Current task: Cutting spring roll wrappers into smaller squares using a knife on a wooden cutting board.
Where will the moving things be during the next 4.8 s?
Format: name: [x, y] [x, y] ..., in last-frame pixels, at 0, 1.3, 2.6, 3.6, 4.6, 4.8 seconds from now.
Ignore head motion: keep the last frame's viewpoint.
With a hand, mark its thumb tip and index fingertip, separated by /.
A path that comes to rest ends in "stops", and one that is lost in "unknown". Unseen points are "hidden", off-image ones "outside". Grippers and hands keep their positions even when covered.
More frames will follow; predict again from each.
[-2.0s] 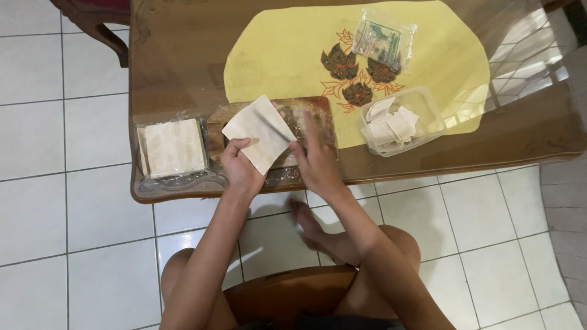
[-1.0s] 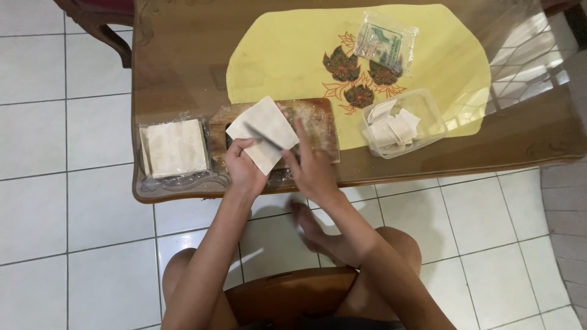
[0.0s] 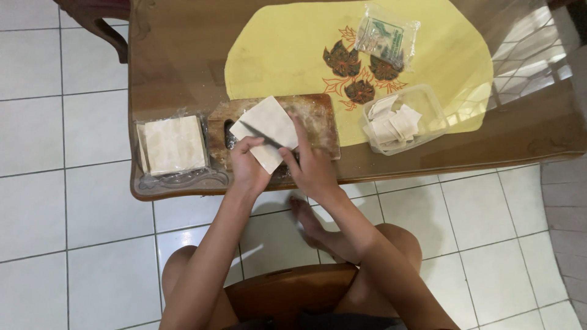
square spring roll wrapper: [265, 132] [263, 131] [264, 130] [265, 130] [267, 130] [278, 131]
black-handled knife: [280, 147] [291, 135] [296, 133] [298, 130] [303, 126] [322, 113]
left hand: [262, 137]/[268, 122] [258, 130]/[267, 115] [260, 127]/[270, 115] [261, 129]/[268, 117] [261, 125]/[271, 113] [268, 130]/[279, 119]
right hand: [282, 145]/[295, 110] [293, 137]/[310, 105] [299, 134]/[316, 101] [299, 136]/[316, 105] [300, 131]/[322, 106] [296, 136]/[324, 107]

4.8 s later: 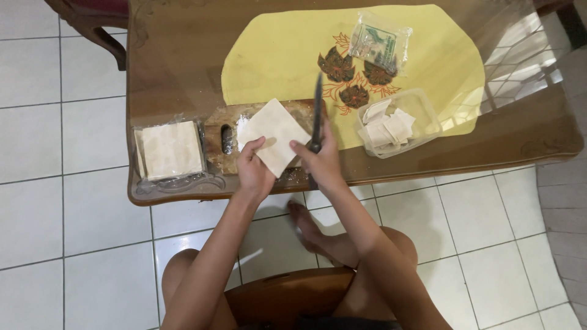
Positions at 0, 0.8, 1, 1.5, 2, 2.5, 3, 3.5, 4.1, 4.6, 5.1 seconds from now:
square spring roll wrapper: [274, 136] [301, 153] [301, 163] [307, 178] [264, 135] [261, 133] [262, 131] [266, 133] [268, 132] [271, 132] [274, 133]
black-handled knife: [317, 117] [353, 97] [342, 103] [325, 119] [328, 121] [276, 146] [277, 145] [285, 138] [279, 144] [290, 137] [294, 138]
left hand: [264, 135]/[275, 124] [250, 129]/[310, 141] [247, 129]/[310, 143] [312, 170]/[332, 169] [269, 139]/[276, 106] [263, 132]/[271, 109] [266, 140]/[272, 123] [271, 142]/[273, 119] [270, 142]/[275, 123] [274, 141]/[277, 124] [275, 138]/[280, 120]
right hand: [292, 141]/[319, 112] [317, 130]/[347, 82] [312, 144]/[336, 86] [306, 160]/[324, 90] [326, 116]/[335, 90] [277, 145]/[296, 110] [276, 147]/[292, 108] [286, 140]/[302, 103] [284, 143]/[301, 108] [290, 136]/[311, 100] [292, 137]/[314, 100]

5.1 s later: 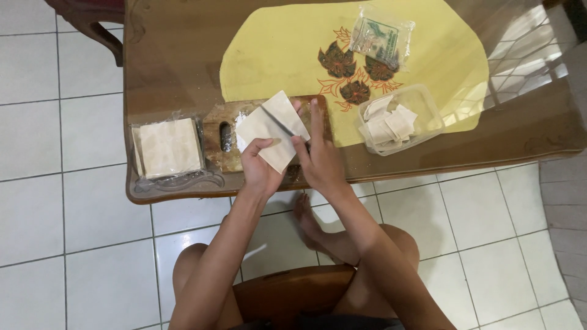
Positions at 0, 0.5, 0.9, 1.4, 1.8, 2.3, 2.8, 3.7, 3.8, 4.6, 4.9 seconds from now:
square spring roll wrapper: [273, 130] [275, 128] [273, 126] [271, 126] [270, 126] [265, 129] [267, 129] [267, 130] [268, 130] [261, 130] [260, 129]
black-handled knife: [293, 136] [292, 136] [289, 136] [294, 132] [292, 132] [282, 140] [296, 128] [296, 130] [302, 126] [284, 150] [292, 139]
left hand: [274, 135]/[279, 117] [276, 134]/[280, 115] [275, 127]/[281, 110] [273, 129]/[278, 112] [273, 132]/[276, 115] [268, 136]/[272, 117] [273, 133]/[274, 112] [272, 136]/[272, 116] [270, 139]/[271, 120] [257, 132]/[263, 107] [257, 131]/[264, 104]
right hand: [291, 134]/[313, 96] [294, 134]/[316, 97] [291, 135]/[314, 97] [293, 132]/[314, 97] [293, 132]/[313, 95] [286, 138]/[304, 101] [296, 130]/[317, 95] [296, 131]/[314, 98] [303, 125]/[323, 93] [286, 149]/[303, 110] [291, 140]/[311, 103]

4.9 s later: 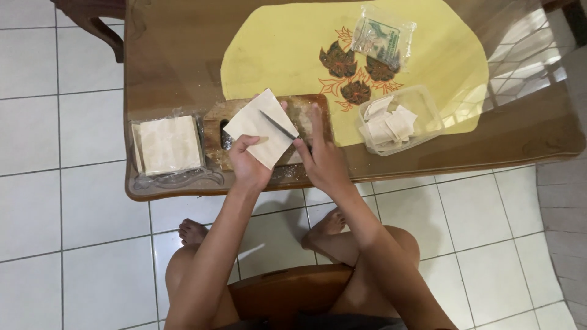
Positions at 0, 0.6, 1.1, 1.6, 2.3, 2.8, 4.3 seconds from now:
black-handled knife: [293, 138] [284, 151] [292, 139] [297, 134] stops
left hand: [259, 129]/[266, 103] [255, 127]/[263, 98] [255, 127]/[267, 103] [255, 121]/[268, 96] [257, 122]/[270, 97] [265, 125]/[278, 101] [265, 132]/[277, 114]
right hand: [292, 139]/[312, 103] [288, 151]/[303, 114] [297, 139]/[313, 106] [296, 136]/[314, 100] [297, 137]/[316, 100] [298, 135]/[318, 98] [295, 134]/[312, 97]

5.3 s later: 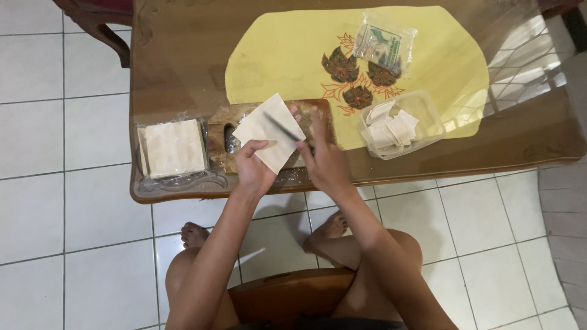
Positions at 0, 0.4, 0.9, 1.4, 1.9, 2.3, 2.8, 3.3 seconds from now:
right hand: [301, 135]/[319, 103] [297, 139]/[312, 104] [290, 145]/[304, 108] [296, 138]/[313, 103] stops

